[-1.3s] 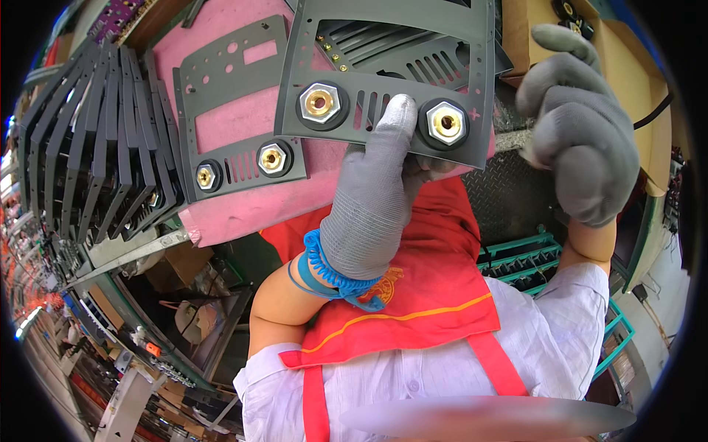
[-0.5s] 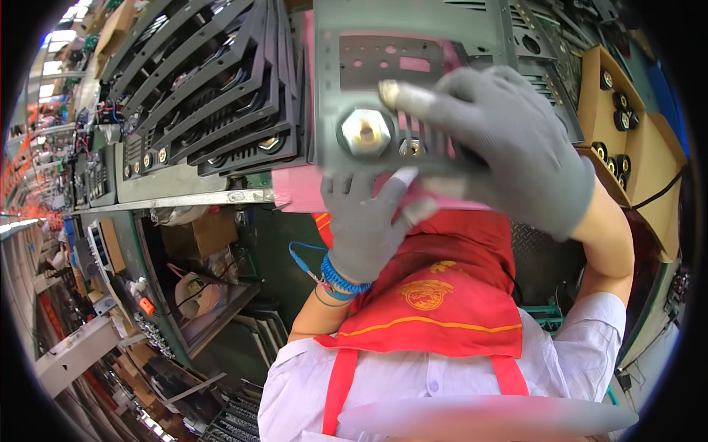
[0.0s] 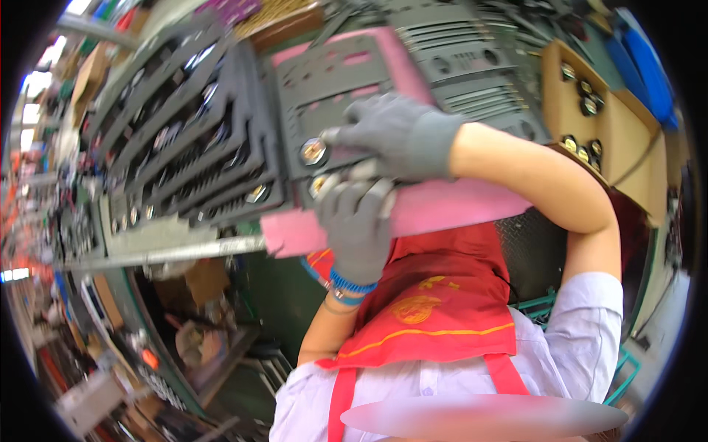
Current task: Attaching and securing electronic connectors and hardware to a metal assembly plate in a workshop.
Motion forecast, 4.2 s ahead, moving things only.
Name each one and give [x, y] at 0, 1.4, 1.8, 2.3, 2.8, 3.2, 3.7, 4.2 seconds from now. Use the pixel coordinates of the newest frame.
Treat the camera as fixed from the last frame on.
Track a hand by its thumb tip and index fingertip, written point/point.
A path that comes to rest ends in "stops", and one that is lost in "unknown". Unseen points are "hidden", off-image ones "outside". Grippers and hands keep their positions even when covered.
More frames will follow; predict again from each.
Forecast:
gray metal panel with two fitted connectors: [337, 110] [334, 88] stops
gray slotted metal panel: hidden hidden outside outside hidden outside [480, 9] [478, 14]
gray slotted metal panel: hidden hidden hidden hidden hidden [521, 36] [511, 38] [504, 48]
left hand: [389, 196]/[386, 181] [359, 217]/[359, 206] [361, 216]/[361, 205] [365, 219]/[365, 205] [367, 207]/[372, 190] [481, 36]/outside [467, 43]/outside [452, 53]/outside
right hand: [355, 175]/[332, 137] outside outside outside unknown

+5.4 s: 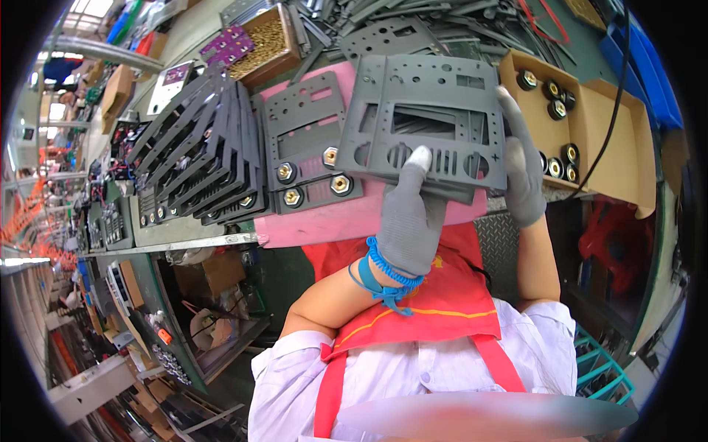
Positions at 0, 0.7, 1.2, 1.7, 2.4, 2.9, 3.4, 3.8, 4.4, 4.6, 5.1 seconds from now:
gray slotted metal panel: [437, 118] [441, 96] [417, 114] [414, 102] [414, 102] [414, 102] [414, 102] [414, 102] [413, 105] [419, 123] [429, 128]
gray slotted metal panel: [371, 116] [384, 87] [353, 110] stops
black round connector with brass core: [527, 81] [527, 81] [525, 77] [501, 144] [407, 214] [383, 220] [381, 202] [384, 197] [382, 161] [395, 167] [407, 173]
silver hex nut with black washer: hidden hidden hidden hidden [418, 212] [381, 227] [384, 206] [382, 194] [400, 112] [405, 139] [413, 148]
left hand: [420, 155]/[434, 142] [419, 184]/[415, 157] [406, 175]/[405, 148] [448, 189]/[439, 151] [408, 248]/[396, 212] [350, 228]/[378, 212] [354, 211]/[378, 192] [357, 195]/[408, 193] [358, 163]/[382, 157] [359, 179]/[388, 170] [368, 169]/[402, 167]
right hand: [510, 142]/[508, 93] [504, 116]/[497, 86] [523, 80]/[532, 82] [543, 150]/[489, 113] [416, 224]/[423, 193] [464, 133]/[462, 102] [398, 238]/[392, 199] [395, 224]/[392, 192] [404, 122]/[408, 106] [416, 148]/[417, 132] [426, 161]/[418, 139]

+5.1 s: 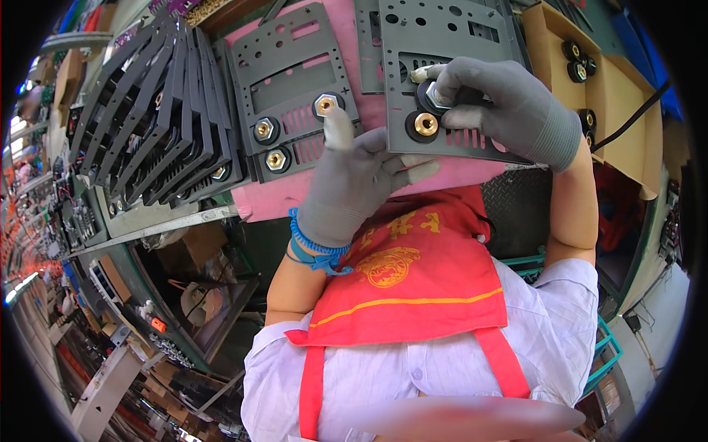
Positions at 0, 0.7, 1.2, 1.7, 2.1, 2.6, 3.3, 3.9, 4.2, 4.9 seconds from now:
gray slotted metal panel: [454, 72] [452, 64] [451, 62] [454, 59] [458, 58] [450, 58] [439, 54] stops
black round connector with brass core: [424, 125] [415, 116] [413, 115] [414, 109] [416, 108] [415, 106] [393, 90] stops
black round connector with brass core: [577, 72] [577, 72] [577, 72] [577, 72] [577, 72] [577, 72] [571, 71] [566, 70] [509, 128] [413, 157]
silver hex nut with black washer: [436, 96] [417, 115] [415, 114] [417, 105] [420, 105] [417, 104] [394, 87] stops
left hand: [376, 120]/[414, 117] [367, 113]/[411, 112] [367, 111]/[411, 112] [370, 97]/[412, 101] [372, 105]/[412, 111] [372, 101]/[409, 106] [334, 101]/[385, 98] [350, 180]/[370, 155] [494, 193]/[492, 149] [395, 189]/[415, 150]
right hand: [450, 113]/[443, 86] [447, 136]/[428, 112] [440, 137]/[437, 113] [433, 142]/[431, 111] [430, 128]/[426, 98] [441, 101]/[435, 82] [565, 45]/[564, 33] [569, 75]/[570, 55] [563, 143]/[504, 74] [451, 184]/[443, 183]

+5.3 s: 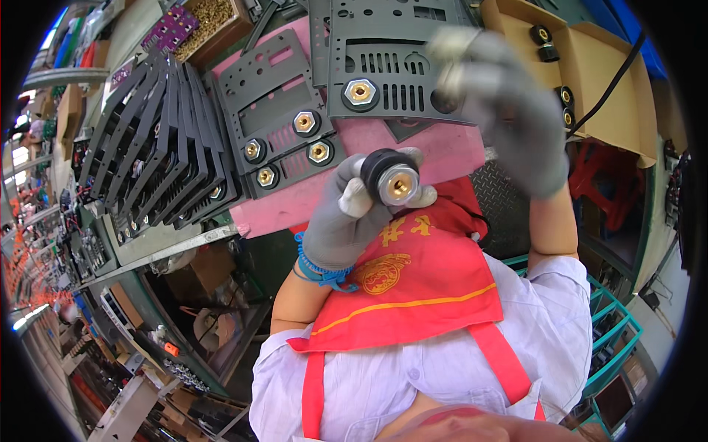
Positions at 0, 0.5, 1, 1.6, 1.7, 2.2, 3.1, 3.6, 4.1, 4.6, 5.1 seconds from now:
gray slotted metal panel: [396, 55] [396, 55] [396, 55] [402, 71] [401, 70] [408, 77] [419, 75] [421, 68] [423, 68] [425, 71] [408, 66]
black round connector with brass core: [360, 94] [360, 94] [360, 94] [346, 100] [347, 96] [352, 96] [353, 112] [376, 103] [377, 100] [379, 103] [367, 110]
black round connector with brass core: [392, 178] [405, 158] [423, 166] [432, 154] [434, 136] [433, 138] [426, 142] [455, 131] [458, 125] [459, 130] [462, 131]
silver hex nut with black washer: [360, 92] [360, 92] [360, 92] [345, 97] [347, 93] [352, 94] [352, 112] [377, 102] [377, 99] [379, 102] [367, 110]
silver hex nut with black washer: [398, 185] [413, 161] [429, 166] [439, 68] [437, 74] [427, 96] [445, 118] [454, 128] [451, 129] [450, 133] [448, 138]
left hand: [357, 186]/[393, 160] [365, 167]/[409, 149] [383, 159]/[440, 161] [398, 153]/[432, 143] [403, 150]/[433, 138] [403, 147]/[429, 139] [411, 126]/[440, 144] [431, 112]/[452, 135] [436, 108]/[456, 127] [439, 109]/[457, 132] [438, 116]/[460, 133]
right hand: [467, 104]/[457, 84] [432, 195]/[429, 156] [432, 193]/[435, 165] [448, 103]/[453, 87] [448, 98]/[452, 82] [440, 121]/[442, 101] [460, 160]/[447, 140] [473, 140]/[464, 120] [468, 138]/[465, 118] [476, 137]/[470, 125] [473, 151]/[461, 129]

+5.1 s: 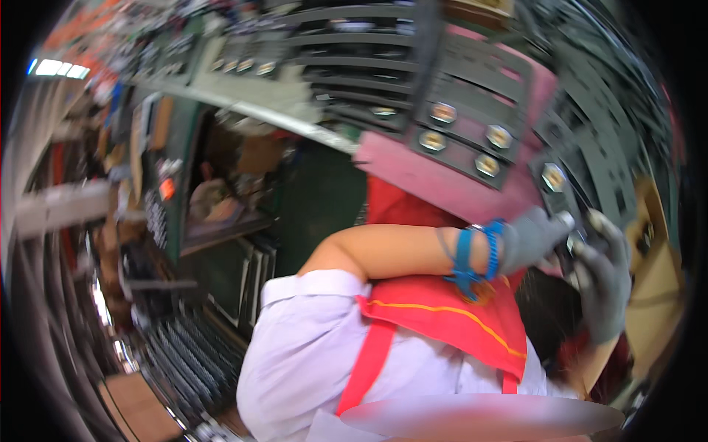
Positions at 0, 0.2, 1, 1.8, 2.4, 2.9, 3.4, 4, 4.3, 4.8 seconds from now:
gray slotted metal panel: [586, 177] [593, 182] [580, 161] [485, 113] [493, 109] stops
gray slotted metal panel: [576, 114] [576, 114] hidden [584, 136] [573, 167] [584, 157] stops
black round connector with brass core: [553, 178] [556, 177] [530, 167] [438, 137] [441, 130] stops
black round connector with brass core: [575, 243] [570, 239] [567, 227] [501, 162] stops
black round connector with brass core: [644, 246] [644, 246] [644, 246] [644, 246] [644, 246] [637, 247] [584, 224] [544, 223] [542, 225] [538, 229]
silver hex nut with black washer: [553, 178] [557, 176] [531, 167] [438, 136] [441, 129] stops
silver hex nut with black washer: [576, 242] [577, 238] [574, 228] [501, 161] [497, 156] stops
left hand: [570, 220]/[567, 242] [565, 217]/[568, 239] [537, 242]/[557, 209] [467, 150]/[490, 168] [538, 190]/[539, 234] [543, 226]/[546, 248] [566, 265]/[579, 223] [525, 224]/[537, 221] [525, 235]/[540, 231] [520, 223]/[539, 214]
right hand: [575, 262]/[584, 243] [571, 258]/[582, 237] [564, 248]/[568, 230] [573, 196]/[594, 159] [604, 226]/[620, 196] [633, 236]/[642, 229] [610, 252]/[593, 192] [536, 259]/[547, 244] [546, 267]/[550, 257] [587, 235]/[602, 230]

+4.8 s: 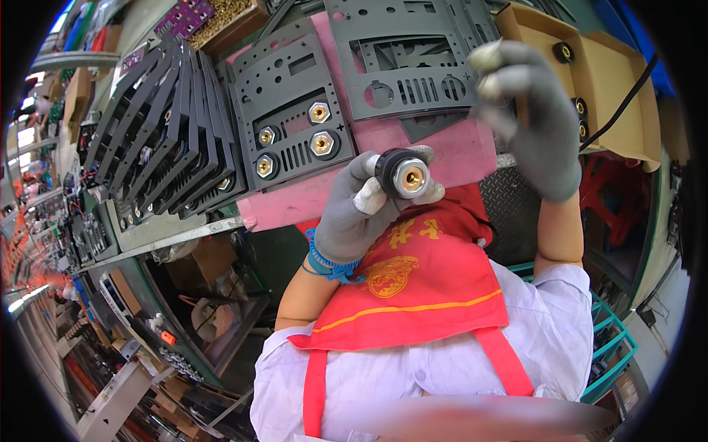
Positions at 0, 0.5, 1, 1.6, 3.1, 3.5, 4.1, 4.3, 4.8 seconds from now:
gray slotted metal panel: [404, 52] [404, 52] [400, 54] [422, 95] [434, 88] [434, 89] [436, 90] [435, 89] [428, 92]
black round connector with brass core: [404, 176] [395, 154] [404, 149] [417, 158] [416, 144] [419, 145] [416, 148] [419, 148] [411, 150]
silver hex nut with black washer: [412, 178] [403, 154] [379, 45] [404, 97] [416, 140] [421, 142] [418, 144] [421, 145] [412, 147]
left hand: [372, 195]/[400, 156] [377, 167]/[413, 150] [375, 158]/[408, 146] [384, 170]/[425, 148] [385, 149]/[429, 144] [382, 147]/[425, 152] [381, 154]/[422, 149] [380, 152]/[419, 141] [377, 154]/[415, 140]
right hand: [466, 130]/[475, 111] [411, 169]/[407, 144] [394, 59]/[389, 37] [411, 118]/[414, 93] [426, 171]/[424, 144] [438, 157]/[421, 136] [441, 155]/[424, 137] [445, 150]/[416, 133] [438, 152]/[401, 118]

